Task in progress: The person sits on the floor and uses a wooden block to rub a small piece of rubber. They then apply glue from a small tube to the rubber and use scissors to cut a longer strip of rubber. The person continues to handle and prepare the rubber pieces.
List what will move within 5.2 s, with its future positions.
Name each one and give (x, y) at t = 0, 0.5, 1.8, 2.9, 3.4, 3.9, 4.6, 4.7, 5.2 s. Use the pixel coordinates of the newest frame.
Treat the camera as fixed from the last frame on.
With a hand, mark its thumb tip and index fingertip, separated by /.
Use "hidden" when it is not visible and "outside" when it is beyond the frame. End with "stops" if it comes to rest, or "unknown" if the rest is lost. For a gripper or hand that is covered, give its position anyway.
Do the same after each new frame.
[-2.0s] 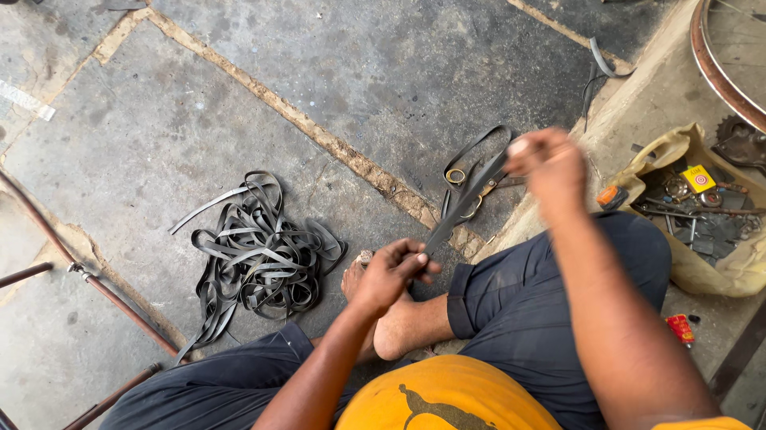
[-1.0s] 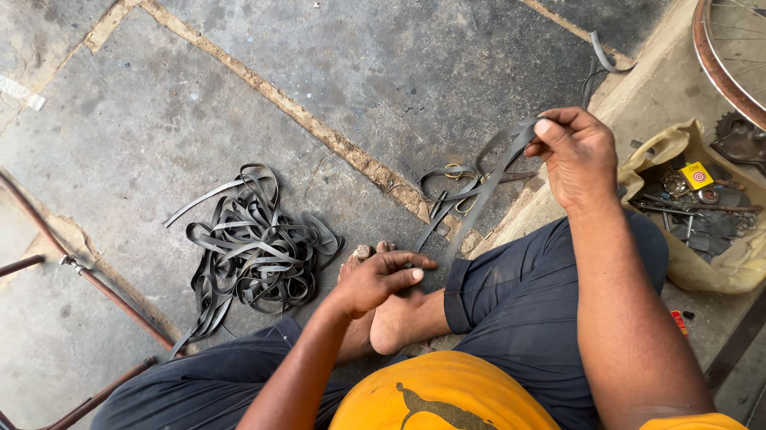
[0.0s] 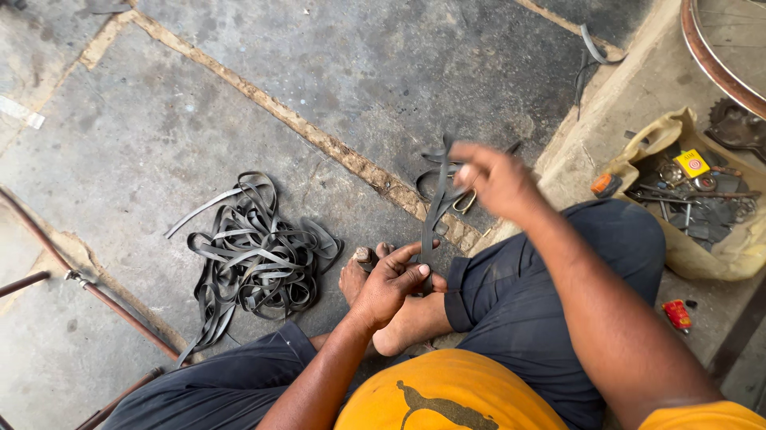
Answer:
brass-handled scissors: (467, 197) (467, 197) (467, 197) (467, 197) (467, 197) (467, 197) (481, 175) (475, 173) (467, 151)
long black rubber strip: (438, 203) (423, 207) (436, 191) (394, 216) (385, 217) (397, 211) (326, 193) (334, 194) (349, 192)
left hand: (425, 269)/(434, 246) (417, 261)/(414, 234) (412, 251)/(411, 240) (412, 243)/(405, 211) (403, 245)/(401, 227) (391, 247)/(391, 233) (292, 233)/(274, 209) (334, 239)/(324, 221) (334, 223)/(328, 210)
right hand: (467, 176)/(456, 155) (421, 246)/(418, 227) (472, 143)/(471, 131) (426, 241)/(424, 240) (411, 256)/(412, 244) (410, 266)/(400, 249) (475, 166)/(499, 174) (476, 163)/(492, 160) (476, 164)/(481, 155)

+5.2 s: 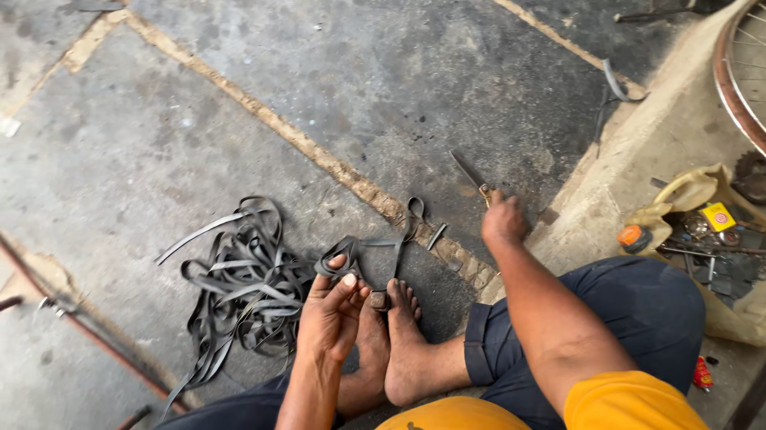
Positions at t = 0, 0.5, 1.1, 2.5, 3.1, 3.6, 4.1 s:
brass-handled scissors: (483, 191) (475, 197) (386, 301) (475, 213) (498, 209) stops
long black rubber strip: (365, 245) (342, 273) (342, 310) (366, 307) (406, 275) outside outside
left hand: (348, 280)/(341, 262) (340, 285)/(332, 263) (335, 294)/(324, 276) (403, 320)/(402, 331) (307, 286)/(312, 275) (349, 277)/(350, 268) (344, 264)/(346, 260)
right hand: (491, 204)/(496, 194) (475, 224)/(488, 220) (395, 359)/(403, 296) (471, 229)/(485, 208) (469, 261)/(463, 244) outside outside

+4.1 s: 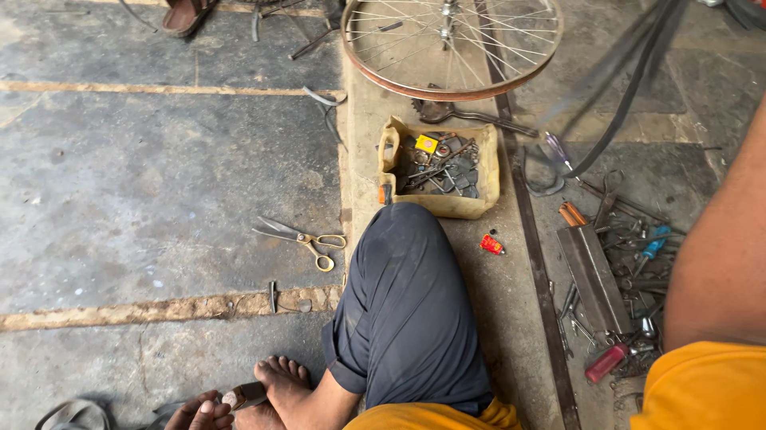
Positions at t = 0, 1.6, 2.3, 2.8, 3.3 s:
long black rubber strip: (628, 96) (249, 112) (289, 140) stops
long black rubber strip: hidden outside (70, 411) (106, 338) (194, 283)
left hand: (209, 394)/(214, 387) outside (85, 394)/(98, 393) (62, 410)/(41, 400) outside
right hand: (676, 3)/outside (314, 142)/(314, 128) (211, 294)/(194, 273) (156, 279)/(159, 274) (315, 117)/(315, 123)

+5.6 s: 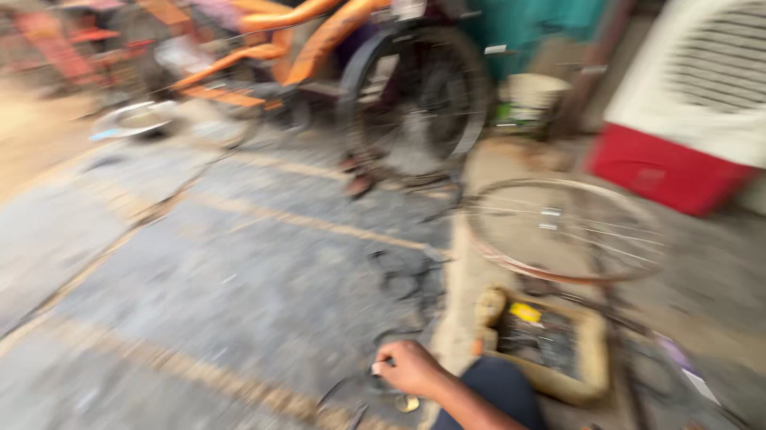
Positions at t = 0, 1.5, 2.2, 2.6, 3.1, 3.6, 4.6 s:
long black rubber strip: (371, 376) (291, 416) (329, 403) (326, 409) (300, 413) (316, 422) (308, 405)
left hand: (377, 408)/(380, 403) outside outside (315, 423)/outside outside outside outside
right hand: (376, 368)/(383, 366) (397, 370)/(402, 376) (363, 397)/(368, 399) (330, 415)/(334, 414) (383, 372)/(391, 378) (340, 407)/(345, 407) (378, 371)/(383, 373)

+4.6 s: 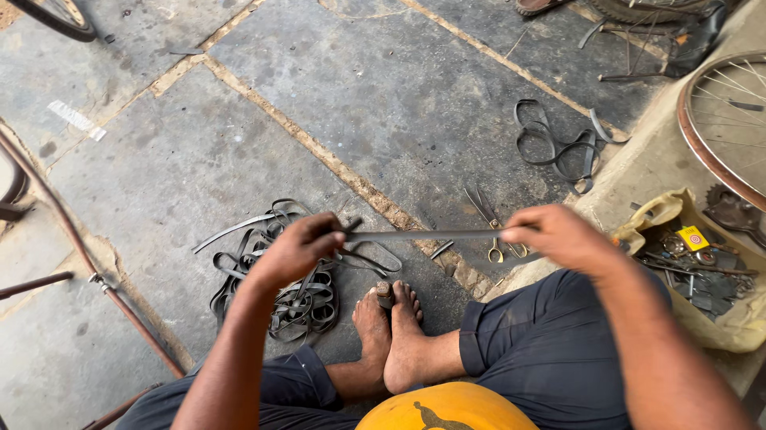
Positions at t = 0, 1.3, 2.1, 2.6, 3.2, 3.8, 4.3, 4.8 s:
long black rubber strip: (421, 235) (448, 225) (448, 224) (442, 231) (427, 197) (426, 234) (431, 211) (392, 221)
left hand: (343, 238)/(342, 247) (444, 226)/(442, 237) (440, 231)/(437, 240) (445, 237)/(433, 239) (215, 225)/(205, 228) (221, 242)/(182, 213) (296, 223)/(288, 178) (390, 227)/(399, 237)
right hand: (503, 238)/(505, 241) (463, 218)/(450, 221) (457, 232)/(444, 224) (459, 222)/(454, 220) (649, 140)/(656, 141) unknown

